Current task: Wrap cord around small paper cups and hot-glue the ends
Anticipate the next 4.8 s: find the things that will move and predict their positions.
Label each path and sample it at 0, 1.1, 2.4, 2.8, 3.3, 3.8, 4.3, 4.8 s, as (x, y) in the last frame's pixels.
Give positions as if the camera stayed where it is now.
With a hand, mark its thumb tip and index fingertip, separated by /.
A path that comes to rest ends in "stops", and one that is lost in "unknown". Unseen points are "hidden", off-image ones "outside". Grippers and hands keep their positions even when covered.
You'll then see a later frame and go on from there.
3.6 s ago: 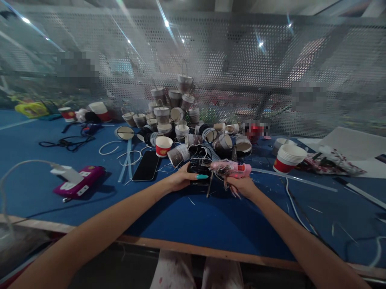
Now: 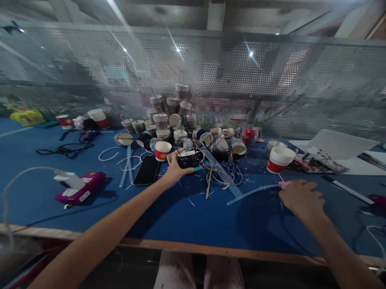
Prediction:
black-wrapped paper cup: (188, 161) (189, 163) (195, 169) stops
gray ribbon strip: (221, 172) (229, 133) (217, 167) (215, 170) (212, 170) (213, 171) (210, 170) (210, 169)
left hand: (195, 169)/(184, 151) (192, 167)/(186, 154) (199, 176)/(194, 162) (199, 172)/(195, 162) (196, 165)/(195, 163) stops
right hand: (285, 184)/(297, 178) (228, 137)/(223, 135) (215, 166)/(222, 173) (213, 169)/(219, 175) (211, 169)/(218, 174) (208, 175)/(213, 171) (204, 176)/(209, 170) (203, 174)/(209, 172)

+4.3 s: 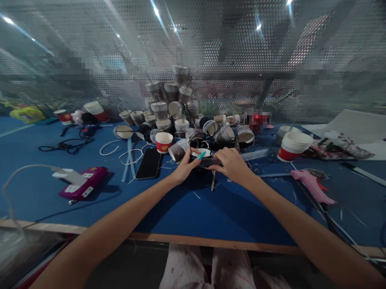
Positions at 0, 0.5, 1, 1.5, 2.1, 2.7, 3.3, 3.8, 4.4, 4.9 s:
gray ribbon strip: (215, 161) (214, 161) (213, 161) (212, 160) (208, 159) (203, 161) (203, 156) stops
left hand: (200, 158)/(199, 154) (201, 158)/(198, 155) (205, 166)/(199, 157) (204, 164)/(198, 156) (198, 159)/(198, 155) (199, 169)/(197, 146) (199, 170)/(202, 157) (202, 171)/(204, 157) (203, 172)/(207, 158) (193, 168)/(201, 158)
right hand: (208, 168)/(213, 161) (207, 166)/(213, 164) (208, 166)/(215, 162) (207, 165)/(215, 161) (210, 163)/(216, 162) (207, 162)/(214, 165) (212, 159)/(218, 161) (210, 159)/(220, 162) (208, 156)/(218, 162) (212, 156)/(222, 161)

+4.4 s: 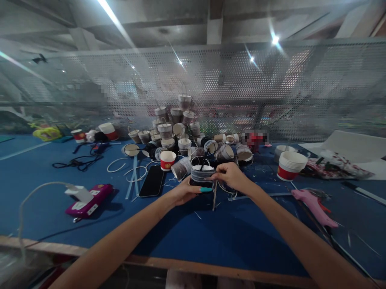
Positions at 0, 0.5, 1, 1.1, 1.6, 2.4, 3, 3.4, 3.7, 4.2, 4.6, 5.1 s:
black-wrapped paper cup: (202, 179) (204, 179) (202, 179) (202, 178) (203, 180) (203, 179) (200, 176) (202, 177) (202, 181) (200, 183) (206, 176) (215, 186)
gray ribbon strip: (204, 174) (205, 172) (204, 172) (204, 172) (204, 173) (203, 174) (203, 168) (203, 171) (203, 172) (202, 173) (206, 168) (211, 182)
left hand: (205, 190)/(208, 176) (195, 187)/(203, 177) (200, 190)/(208, 177) (199, 190)/(207, 177) (205, 189)/(209, 178) (199, 187)/(209, 177) (196, 182)/(203, 174) (194, 184)/(207, 176) (191, 187)/(209, 180) (188, 182)/(210, 185) (194, 184)/(210, 183) (210, 196)/(210, 184)
right hand: (209, 175)/(219, 180) (213, 175)/(222, 180) (212, 172)/(222, 181) (213, 172)/(222, 180) (209, 174)/(220, 182) (211, 171)/(218, 180) (215, 165)/(217, 177) (212, 169)/(222, 182) (209, 172)/(220, 177) (211, 174)/(203, 172) (215, 169)/(209, 167) (212, 183)/(219, 182)

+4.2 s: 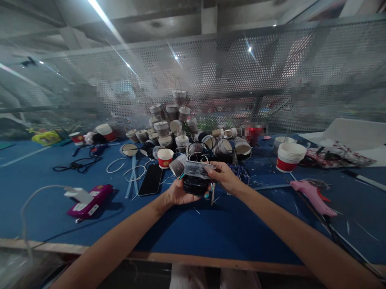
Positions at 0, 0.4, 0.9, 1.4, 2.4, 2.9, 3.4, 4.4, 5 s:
black-wrapped paper cup: (196, 179) (202, 172) (213, 181) (211, 187) (211, 183) (210, 179) (206, 175) stops
pink hot glue gun: (309, 192) (309, 192) (309, 192) (309, 192) (309, 192) (305, 190) (296, 160) (227, 175) (228, 173)
gray ribbon strip: (198, 169) (202, 164) (208, 177) (204, 183) (206, 180) (204, 176) stops
left hand: (183, 179)/(207, 181) (190, 180)/(207, 179) (207, 191)/(207, 180) (210, 199)/(208, 186) (207, 184)/(209, 179) (206, 183)/(205, 180) (205, 184)/(204, 180) (207, 189)/(206, 183) (207, 189)/(205, 183)
right hand: (206, 170)/(199, 168) (210, 165)/(205, 163) (209, 178)/(216, 177) (206, 183)/(206, 175) (203, 172)/(203, 169) (293, 192)/(301, 187) (284, 164)/(287, 169) (227, 171)/(232, 186) (226, 171)/(228, 183)

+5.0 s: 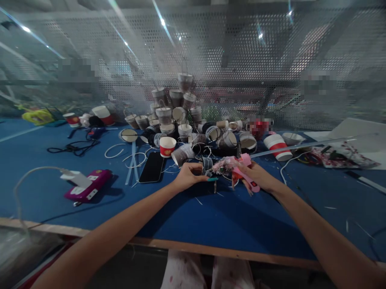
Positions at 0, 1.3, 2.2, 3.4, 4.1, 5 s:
black-wrapped paper cup: (210, 168) (210, 167) (211, 168) (210, 167) (196, 152) (208, 165)
pink hot glue gun: (238, 167) (241, 168) (234, 167) hidden (300, 191) (300, 191)
gray ribbon strip: (207, 165) (206, 165) (206, 166) (206, 166) (190, 153) (204, 164)
wooden stick: (215, 186) (215, 186) (215, 186) (215, 186) hidden (212, 168)
left hand: (210, 181)/(208, 176) (209, 179)/(208, 172) (210, 180)/(208, 174) (209, 181)/(208, 166) (198, 166)/(192, 150) (208, 178)/(203, 163)

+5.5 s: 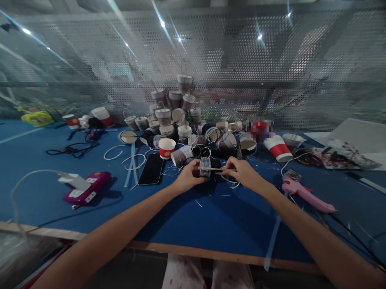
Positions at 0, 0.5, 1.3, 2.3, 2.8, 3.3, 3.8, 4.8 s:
black-wrapped paper cup: (209, 167) (210, 168) (210, 170) (211, 179) (216, 181) (217, 163) (220, 163) (220, 164)
gray ribbon strip: (205, 166) (206, 168) (206, 170) (206, 180) (211, 181) (215, 161) (219, 162) (218, 162)
wooden stick: (213, 169) (213, 167) (215, 162) (235, 169) (251, 179) stops
black smartphone: (151, 169) (151, 169) (151, 169) (151, 169) (153, 161) (154, 152) (156, 142) (166, 146)
left hand: (208, 181)/(204, 165) (208, 182)/(205, 167) (209, 182)/(206, 166) (161, 163)/(146, 152) unknown
right hand: (223, 170)/(226, 171) (226, 164)/(230, 173) (226, 161)/(228, 171) (233, 163)/(235, 154) (218, 193)/(213, 167) (215, 171)/(223, 158) (217, 170)/(225, 159) (220, 169)/(225, 161)

